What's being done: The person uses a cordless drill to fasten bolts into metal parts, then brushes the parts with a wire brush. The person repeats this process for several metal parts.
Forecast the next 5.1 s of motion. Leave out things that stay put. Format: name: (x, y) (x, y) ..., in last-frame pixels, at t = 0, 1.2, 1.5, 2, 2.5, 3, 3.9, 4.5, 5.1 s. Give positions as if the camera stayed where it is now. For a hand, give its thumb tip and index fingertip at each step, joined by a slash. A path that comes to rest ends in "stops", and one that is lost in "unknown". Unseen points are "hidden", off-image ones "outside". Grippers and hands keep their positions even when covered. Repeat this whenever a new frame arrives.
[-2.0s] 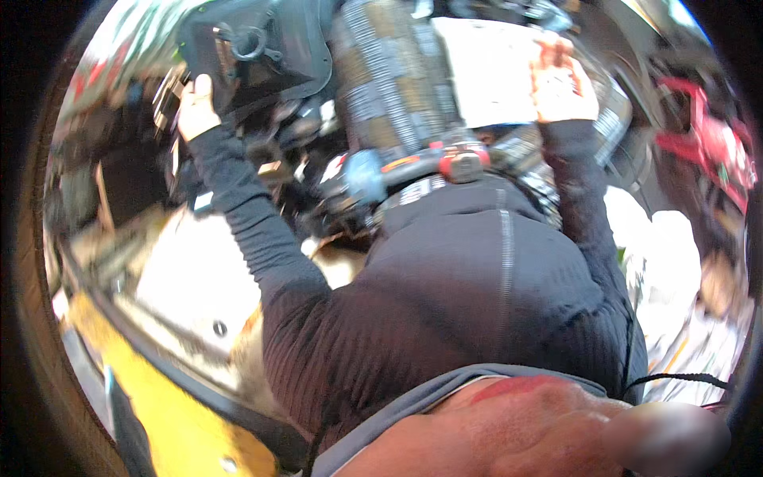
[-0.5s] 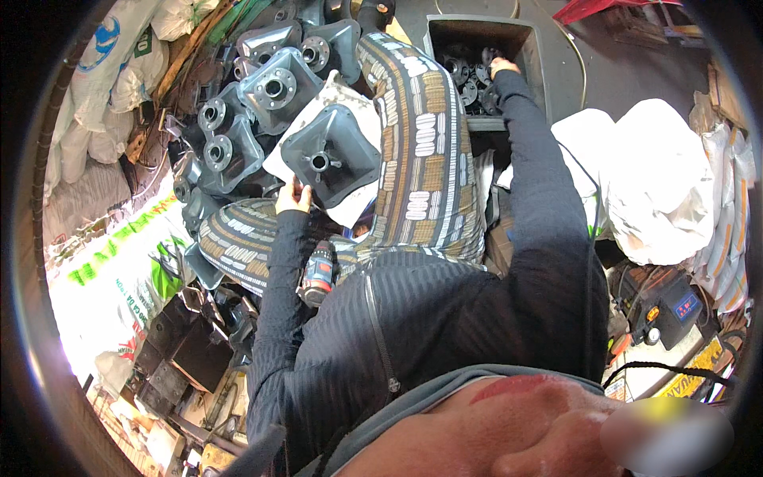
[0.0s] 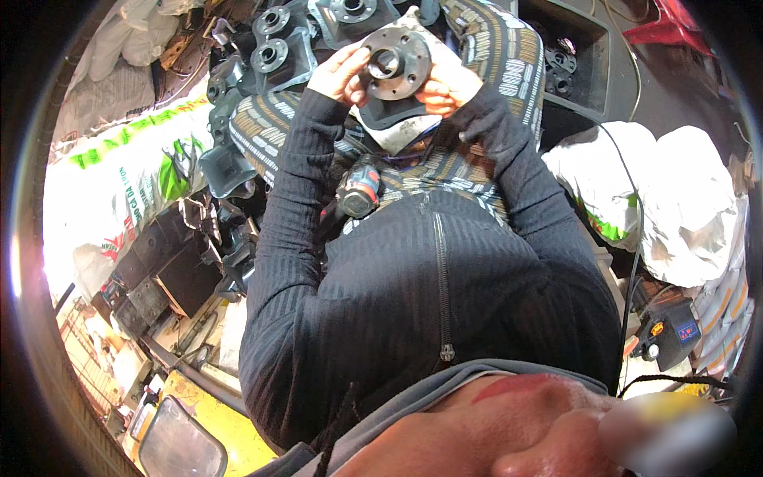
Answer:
dark square horn-shaped housing: (391, 107) (366, 61) (366, 61) (392, 82) (393, 83) (390, 85) (387, 83) stops
round flange with holes: (395, 63) (371, 68) (371, 68) (389, 75) (389, 76) (388, 77) (387, 78) stops
blue and red cordless drill: (358, 193) (358, 193) (358, 193) (358, 193) (358, 193) (358, 193) (333, 167) (291, 96) (295, 88)
left hand: (362, 55)/(370, 44) (409, 101)/(400, 88) (395, 93)/(388, 82) (369, 71)/(363, 64) (372, 71)/(370, 67) (367, 71)/(366, 64) (333, 198)/(326, 176) (313, 115)/(309, 107) (307, 111)/(305, 80)
right hand: (434, 72)/(425, 75) (426, 68)/(408, 58) (420, 62)/(402, 56) (428, 64)/(416, 63) (427, 62)/(411, 59) (411, 70)/(414, 71) (407, 74)/(414, 77) stops

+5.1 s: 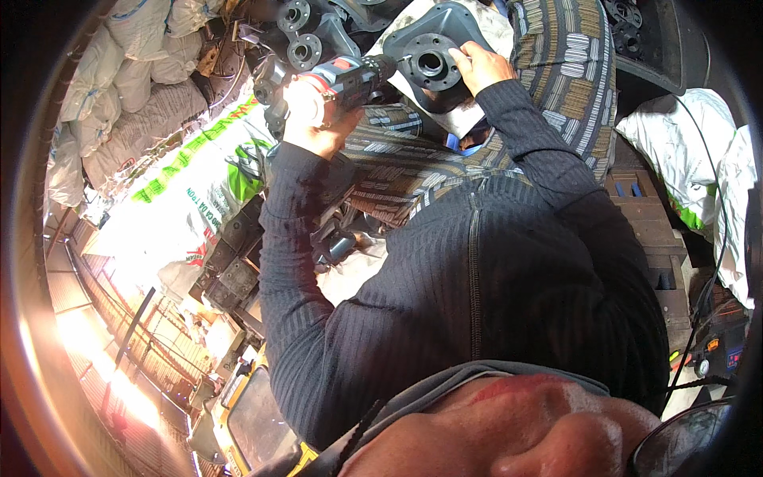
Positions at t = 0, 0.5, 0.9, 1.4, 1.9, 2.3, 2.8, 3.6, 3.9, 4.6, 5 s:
blue and red cordless drill: (336, 89) (356, 72) (351, 87) (352, 198) (368, 185) (392, 186) (391, 126) (410, 84) (412, 84) (420, 83) (378, 167)
handful of small silver bolts: hidden hidden hidden (501, 89) (483, 97) (478, 100) hidden hidden hidden (472, 92) (490, 104)
left hand: (354, 115)/(342, 84) (367, 115)/(358, 93) (370, 106)/(359, 83) (406, 191)/(400, 163) (412, 183)/(405, 152) (417, 199)/(407, 145) (402, 150)/(393, 137) (392, 139)/(388, 123) (390, 136)/(386, 101) (401, 133)/(400, 105) (408, 175)/(396, 144)
right hand: (451, 52)/(464, 54) (452, 58)/(465, 61) (455, 50)/(468, 51) (500, 46)/(458, 62) (484, 52)/(442, 80) (470, 62)/(445, 93) (454, 84)/(451, 84) (446, 86)/(451, 92) (446, 84)/(450, 90) (446, 84)/(450, 91) (479, 81)/(463, 78)

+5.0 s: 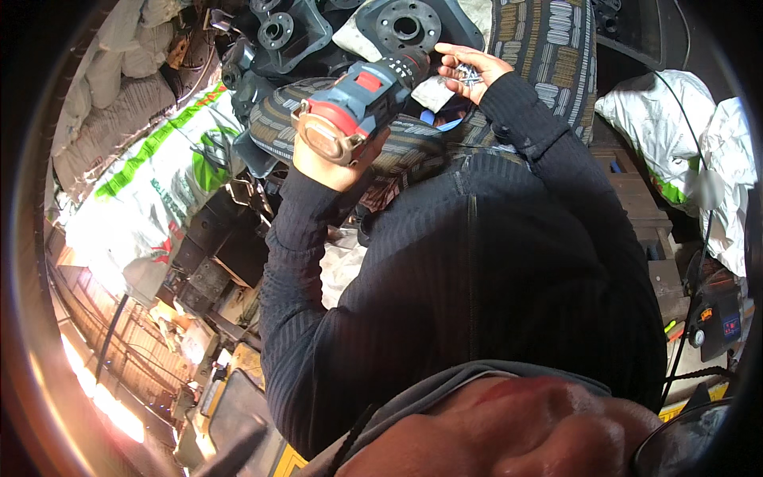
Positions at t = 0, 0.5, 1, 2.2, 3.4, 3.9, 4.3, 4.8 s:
blue and red cordless drill: (355, 107) (365, 135) (362, 133) (353, 108) (367, 136) (359, 132) (345, 134) (364, 140)
handful of small silver bolts: (467, 75) (459, 80) (448, 81) hidden (464, 83) stops
left hand: (384, 139)/(371, 107) (385, 162)/(376, 133) (375, 152)/(371, 125) (350, 129)/(343, 99) (388, 172)/(380, 129) (379, 168)/(372, 136) (366, 163)/(361, 144) (372, 175)/(364, 114)
right hand: (456, 52)/(439, 50) (444, 54)/(420, 52) (423, 56)/(406, 56) (431, 47)/(429, 59) (455, 56)/(438, 53) (446, 67)/(423, 69) (442, 62)/(428, 61) (439, 60)/(425, 61)

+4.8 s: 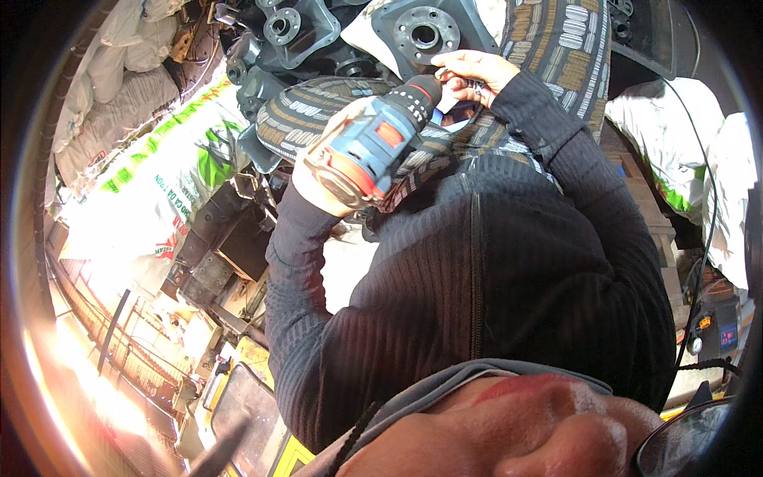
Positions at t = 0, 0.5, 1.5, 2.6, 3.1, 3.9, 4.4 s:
dark square horn-shaped housing: (427, 31) (433, 29) (434, 25) (258, 159) hidden hidden hidden
round flange with holes: (426, 35) (427, 40) (426, 42) (231, 141) hidden hidden hidden
blue and red cordless drill: (373, 141) (352, 73) (366, 84) (407, 177) stops
handful of small silver bolts: (473, 86) (471, 76) (468, 59) hidden hidden hidden hidden
dark square horn-shaped housing: hidden hidden hidden hidden (342, 200) (354, 211) (219, 196)
left hand: (381, 178)/(374, 117) (370, 103)/(354, 68) (366, 92)/(370, 55) (264, 195)/(269, 177) (292, 197)/(300, 196) (373, 206)/(366, 202) (264, 196)/(248, 197)
right hand: (451, 61)/(435, 61) (466, 54)/(456, 57) (440, 50)/(439, 52) (268, 84)/(272, 87) outside outside unknown

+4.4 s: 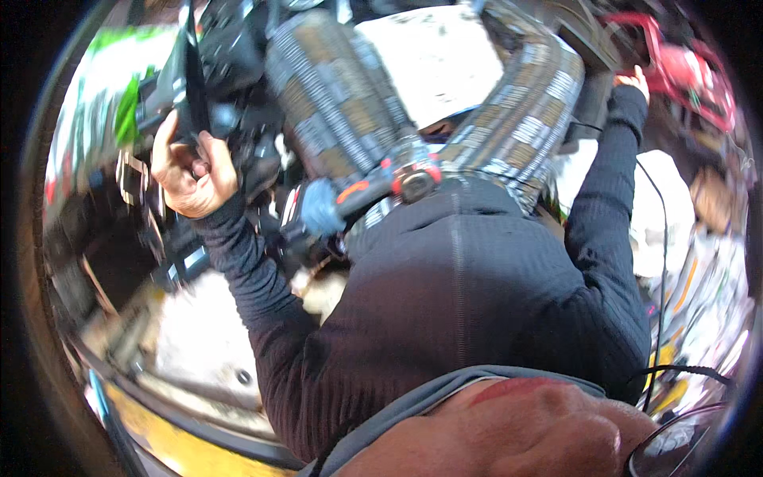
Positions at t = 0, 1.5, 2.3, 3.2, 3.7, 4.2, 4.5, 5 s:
blue and red cordless drill: (367, 191) (367, 191) (366, 159) (400, 100) (389, 106) (372, 102) (373, 105) (366, 58)
handful of small silver bolts: hidden hidden hidden (483, 89) (476, 90) (472, 95) (471, 98) hidden
dark square horn-shaped housing: (185, 83) (436, 56) (429, 57) (450, 44) (450, 44) (450, 44) (450, 44) (432, 52)
round flange with holes: hidden (433, 51) (431, 53) (452, 48) (452, 48) (452, 48) (452, 48) (435, 53)
left hand: (217, 137)/(200, 125) (386, 70)/(385, 61) (376, 178)/(362, 136) (447, 135)/(444, 99) (434, 143)/(430, 108) (422, 136)/(410, 106) (420, 139)/(413, 102) (405, 95)/(402, 55)
right hand: (613, 84)/(615, 85) (458, 47)/(460, 47) (450, 51)/(456, 53) (492, 66)/(448, 58) (477, 62)/(448, 50) (468, 69)/(446, 55) (465, 71)/(445, 61) (472, 69)/(459, 66)

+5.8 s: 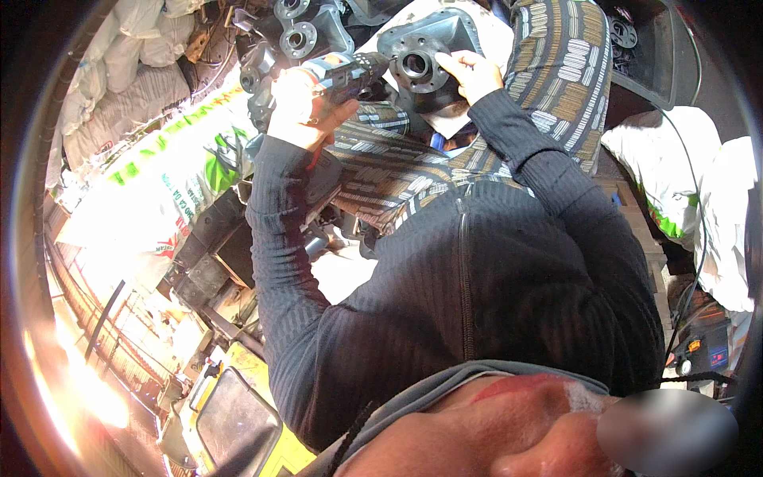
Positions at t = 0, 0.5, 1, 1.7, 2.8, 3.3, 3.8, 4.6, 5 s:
blue and red cordless drill: (328, 81) (324, 75) (336, 71) (352, 75) (382, 154) (378, 166) (380, 158) (365, 99) (357, 104)
left hand: (349, 105)/(340, 70) (352, 95)/(335, 57) (364, 102)/(353, 78) (360, 98)/(361, 70) (405, 185)/(398, 147) (391, 194)/(388, 146) (386, 195)/(380, 140) (380, 133)/(377, 105) (380, 140)/(374, 117)
right hand: (438, 61)/(443, 64) (435, 57)/(441, 62) (442, 66)/(455, 67) (445, 59)/(456, 55) (469, 83)/(448, 74) (461, 86)/(442, 86) (462, 86)/(446, 87) (441, 80)/(443, 85) (458, 81)/(444, 92)

